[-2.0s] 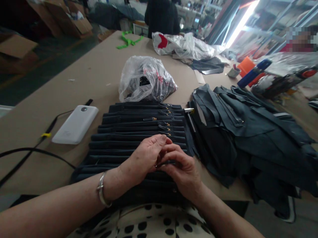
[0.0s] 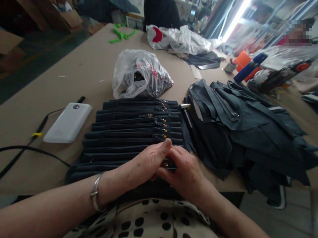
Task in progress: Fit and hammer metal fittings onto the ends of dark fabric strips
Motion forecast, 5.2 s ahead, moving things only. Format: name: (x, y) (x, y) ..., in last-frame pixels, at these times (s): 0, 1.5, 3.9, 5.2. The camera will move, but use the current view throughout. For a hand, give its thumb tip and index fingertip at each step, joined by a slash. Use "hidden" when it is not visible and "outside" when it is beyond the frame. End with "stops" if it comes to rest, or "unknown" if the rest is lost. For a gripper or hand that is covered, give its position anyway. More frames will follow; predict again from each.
small mallet with yellow tip: (188, 118) (188, 118) (188, 118) (190, 100)
left hand: (171, 141)/(175, 160) (178, 184)/(174, 195) (172, 109)/(167, 98) (160, 118)/(160, 108)
right hand: (157, 168)/(161, 159) (177, 189)/(172, 175) unknown

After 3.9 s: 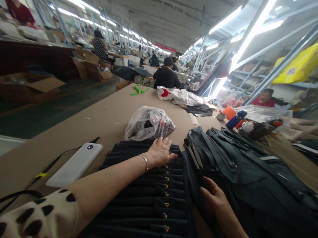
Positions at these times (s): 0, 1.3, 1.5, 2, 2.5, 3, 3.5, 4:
small mallet with yellow tip: (195, 159) (192, 149) (183, 161) (181, 163) (186, 161) (181, 161) (184, 167) (189, 167)
left hand: (177, 156)/(172, 144) (164, 163)/(164, 153) (164, 164)/(164, 153) (164, 164)/(165, 153) (165, 158)/(164, 148) (162, 164)/(163, 152) stops

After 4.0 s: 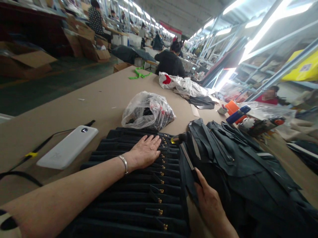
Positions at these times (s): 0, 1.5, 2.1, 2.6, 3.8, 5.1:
small mallet with yellow tip: (187, 157) (189, 164) (189, 173) (182, 179) (191, 204) (194, 189)
left hand: (160, 152)/(161, 141) (163, 171)/(162, 150) (159, 178)/(160, 160) (159, 178)/(160, 160) (168, 222)/(165, 184) (158, 192)/(158, 170)
right hand: (198, 183)/(195, 168) (201, 196)/(197, 178) (199, 205)/(196, 185) (197, 212)/(193, 191) outside/(201, 225) (202, 236)/(200, 208)

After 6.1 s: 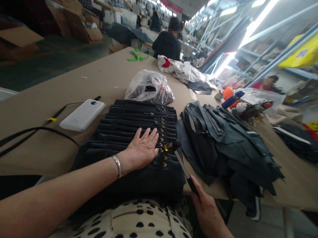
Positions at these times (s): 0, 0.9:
small mallet with yellow tip: (183, 165) (199, 183)
left hand: (158, 149)/(158, 135) (160, 183)/(162, 156)
right hand: (193, 193)/(190, 177) (202, 218)/(199, 195)

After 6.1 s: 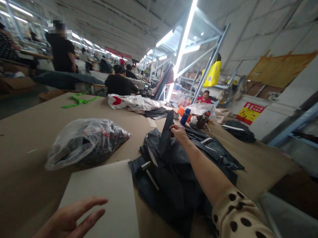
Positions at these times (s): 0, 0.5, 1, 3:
dark zippered fabric panel: (166, 138) (98, 214) (103, 221) (95, 181)
right hand: (172, 131)/(168, 129) (97, 189)/(96, 183) (121, 189)/(123, 185) (132, 183)/(136, 185)

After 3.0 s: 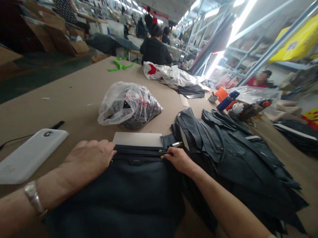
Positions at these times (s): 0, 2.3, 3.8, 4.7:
dark zippered fabric panel: (127, 195) (103, 151) stops
dark zippered fabric panel: hidden (117, 197) (123, 192) (123, 192)
dark zippered fabric panel: hidden hidden (212, 125) (179, 180)
right hand: (164, 156)/(167, 159) (157, 156)/(160, 160) (230, 108)/(219, 106) (200, 183)/(202, 142)

